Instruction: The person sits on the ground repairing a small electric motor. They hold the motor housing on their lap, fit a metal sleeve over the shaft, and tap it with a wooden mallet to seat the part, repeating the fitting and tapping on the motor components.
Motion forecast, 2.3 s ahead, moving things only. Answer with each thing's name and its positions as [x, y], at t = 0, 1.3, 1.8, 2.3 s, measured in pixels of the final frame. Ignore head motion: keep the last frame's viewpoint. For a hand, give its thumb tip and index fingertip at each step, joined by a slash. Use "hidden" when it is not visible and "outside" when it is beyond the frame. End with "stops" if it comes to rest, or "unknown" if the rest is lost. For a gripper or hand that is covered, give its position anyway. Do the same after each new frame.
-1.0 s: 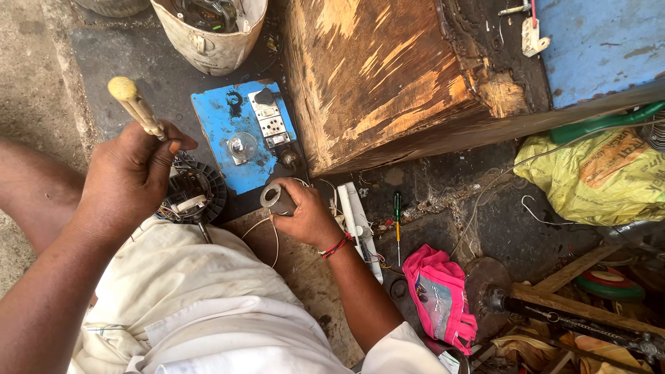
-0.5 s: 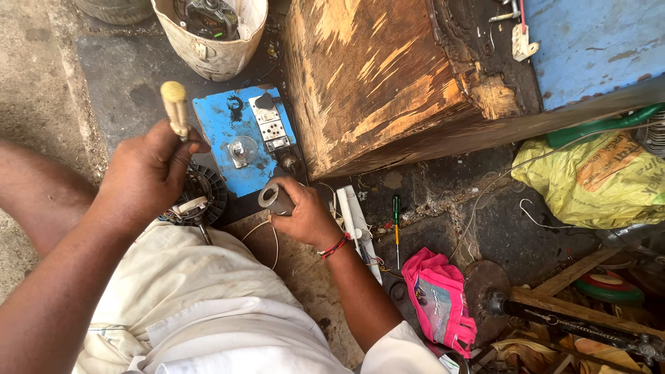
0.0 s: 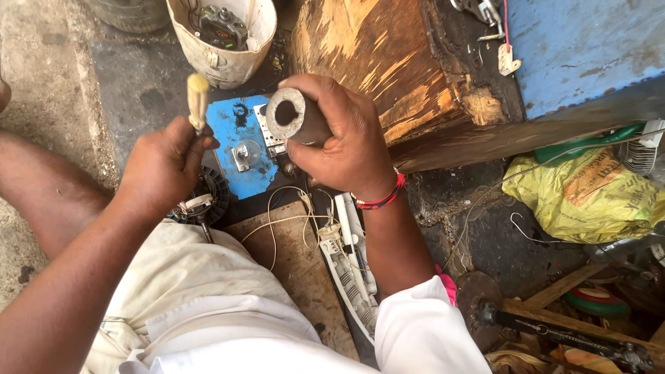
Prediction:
screwdriver with pale yellow handle: [197, 107] [184, 107] [189, 108] [205, 119]
thick metal sleeve: [297, 117] [285, 155] [284, 155] [285, 148]
right hand: [289, 138]/[290, 88] [275, 173]/[275, 132] [273, 173]/[275, 134] [276, 166]/[276, 124]

